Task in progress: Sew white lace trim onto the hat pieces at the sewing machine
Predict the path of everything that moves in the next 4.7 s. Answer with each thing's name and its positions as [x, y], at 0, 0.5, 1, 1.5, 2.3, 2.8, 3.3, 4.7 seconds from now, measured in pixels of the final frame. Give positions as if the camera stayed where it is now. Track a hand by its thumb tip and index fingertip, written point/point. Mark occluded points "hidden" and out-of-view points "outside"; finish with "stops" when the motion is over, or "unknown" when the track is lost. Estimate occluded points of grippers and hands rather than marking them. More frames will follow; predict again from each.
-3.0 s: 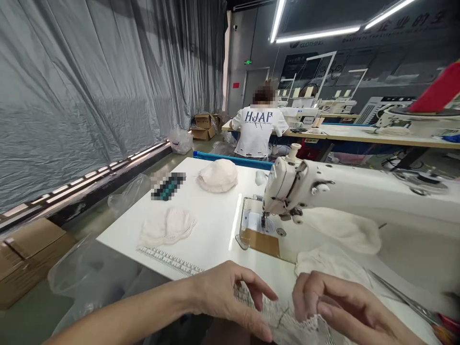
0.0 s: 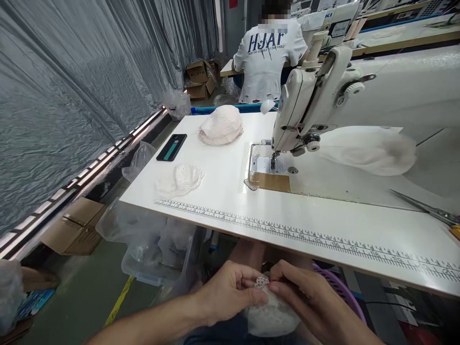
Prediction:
small white lace piece: [267, 307] [268, 306] [269, 293] [264, 300] [272, 314] [269, 307] [268, 314] [265, 297]
left hand: [281, 302]/[280, 298] [273, 297]/[281, 298] [270, 300]/[265, 289] [272, 303]/[266, 306] [272, 309]/[271, 308] [274, 309]/[278, 307] [272, 306]/[271, 308] [267, 312]/[278, 307]
right hand: [269, 279]/[277, 299] [295, 287]/[290, 250] [273, 282]/[281, 296] [260, 290]/[261, 289] [337, 327]/[318, 304] [276, 309]/[289, 327] [274, 306]/[284, 324] [294, 320]/outside

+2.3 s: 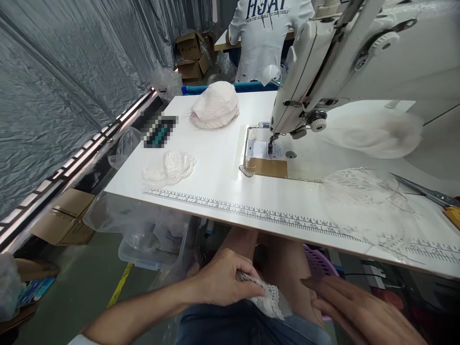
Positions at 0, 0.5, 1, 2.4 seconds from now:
small white lace piece: [266, 297] [263, 291] [262, 297] [259, 282]
right hand: [327, 304]/[310, 284] [270, 292]/[281, 306] [268, 290]/[277, 304] [287, 302]/[301, 329]

